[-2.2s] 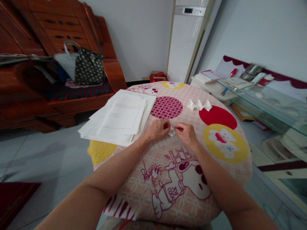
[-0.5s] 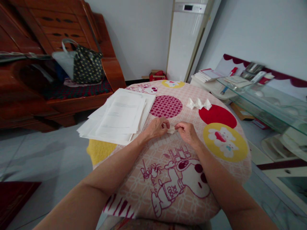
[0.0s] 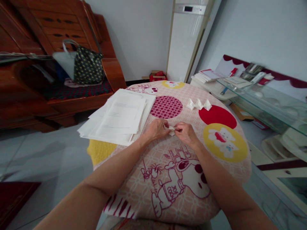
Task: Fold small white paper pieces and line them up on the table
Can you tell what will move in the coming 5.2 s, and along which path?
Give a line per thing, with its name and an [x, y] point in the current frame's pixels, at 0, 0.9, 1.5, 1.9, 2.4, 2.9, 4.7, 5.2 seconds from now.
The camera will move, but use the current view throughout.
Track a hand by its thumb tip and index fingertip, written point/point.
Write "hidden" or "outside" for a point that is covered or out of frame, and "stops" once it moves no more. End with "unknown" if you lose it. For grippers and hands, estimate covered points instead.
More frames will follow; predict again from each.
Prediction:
small folded white paper piece: [172, 131] [172, 130] [172, 130] [172, 130] [172, 131] [172, 131] [216, 107] [216, 107]
left hand: [169, 130]/[168, 129] [168, 133]/[169, 128] [166, 128]/[170, 125] [165, 129]/[170, 126] [164, 129]/[171, 126] [167, 118]/[165, 125] [164, 124]/[167, 123] [164, 125]/[167, 124]
right hand: [176, 131]/[175, 135] [174, 132]/[173, 130] [174, 132]/[171, 128] [176, 130]/[173, 129] [179, 130]/[175, 130] [178, 128]/[174, 123] [195, 113]/[190, 113] unknown

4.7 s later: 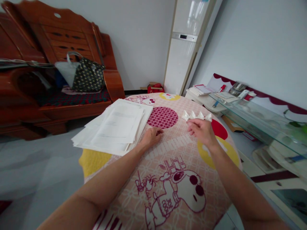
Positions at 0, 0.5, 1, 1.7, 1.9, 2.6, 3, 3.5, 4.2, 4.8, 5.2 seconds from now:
white printed paper sheet: [119, 125] [119, 125] [119, 125] [119, 125] [119, 125] [121, 126] [121, 127] [121, 128] [119, 125] [159, 137] [175, 138]
left hand: [161, 134]/[163, 133] [160, 135]/[163, 134] [160, 138]/[163, 138] [132, 142]/[135, 134] [132, 143]/[136, 135] [127, 132]/[125, 135] [128, 136]/[125, 136] [126, 136]/[124, 137] [129, 132]/[131, 133] [167, 159]/[167, 156] [156, 153]/[159, 145]

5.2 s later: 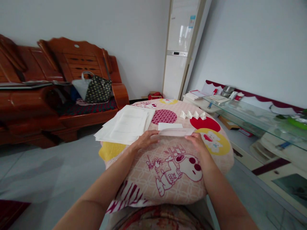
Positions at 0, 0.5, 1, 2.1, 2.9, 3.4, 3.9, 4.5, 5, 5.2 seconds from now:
white printed paper sheet: [175, 130] [172, 134] stops
left hand: [160, 141]/[162, 137] [160, 136]/[158, 141] [159, 135]/[157, 126] [159, 135]/[159, 131] [159, 135]/[159, 131] [160, 136]/[167, 132] [170, 142]/[171, 135] stops
right hand: [185, 137]/[184, 137] [183, 139]/[180, 135] [183, 137]/[182, 135] [182, 136]/[181, 135] [182, 136]/[181, 134] [182, 136]/[182, 135] [183, 137]/[184, 138] [173, 140]/[172, 141] [178, 144]/[177, 143] [189, 144]/[186, 144]

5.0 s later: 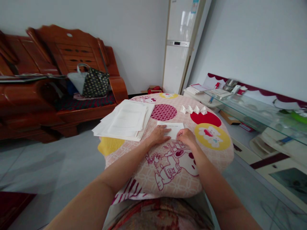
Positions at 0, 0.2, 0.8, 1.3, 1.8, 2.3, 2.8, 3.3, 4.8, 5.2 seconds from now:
white printed paper sheet: [171, 130] [172, 130] [172, 129] [170, 130] [170, 130] [172, 130] [171, 129] [171, 128] [171, 150] [167, 155]
left hand: [170, 137]/[170, 130] [170, 138]/[170, 130] [172, 137]/[170, 129] [159, 138]/[165, 130] [161, 137]/[169, 134] [170, 138]/[171, 135] [169, 138]/[171, 136] [169, 138]/[171, 135] [162, 134]/[160, 134] [166, 135]/[168, 135]
right hand: [178, 139]/[177, 138] [188, 139]/[186, 139] [174, 137]/[175, 137] [175, 137]/[176, 137] [175, 137]/[176, 137] [190, 130]/[187, 128] [188, 133]/[184, 134] [185, 135]/[181, 131] [176, 135]/[178, 135] [172, 135]/[175, 138]

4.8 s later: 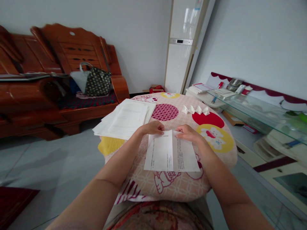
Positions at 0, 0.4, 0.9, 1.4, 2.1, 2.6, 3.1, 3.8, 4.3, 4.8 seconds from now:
white printed paper sheet: [171, 151] [168, 156] [169, 158] [170, 158] [170, 156] [171, 142] [173, 144] [173, 144] [176, 139] [177, 136]
left hand: [163, 134]/[161, 135] [167, 136]/[169, 136] [169, 136]/[168, 137] [171, 136]/[169, 136] [170, 136]/[168, 137] [166, 128]/[167, 127] [167, 134]/[168, 127] [167, 134]/[168, 127] [170, 134]/[171, 127] [171, 137]/[171, 129]
right hand: [177, 136]/[178, 137] [173, 136]/[176, 139] [171, 136]/[173, 139] [172, 136]/[173, 139] [173, 135]/[174, 137] [185, 130]/[187, 130] [187, 129]/[188, 132] [187, 130]/[188, 133] [191, 130]/[191, 131] [196, 128]/[195, 130]

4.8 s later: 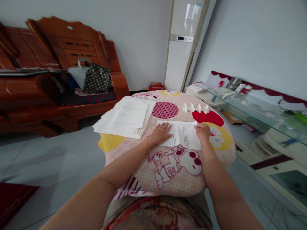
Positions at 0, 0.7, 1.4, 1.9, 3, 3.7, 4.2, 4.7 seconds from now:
white printed paper sheet: [177, 134] [178, 134] [177, 131] [176, 131] [168, 126] stops

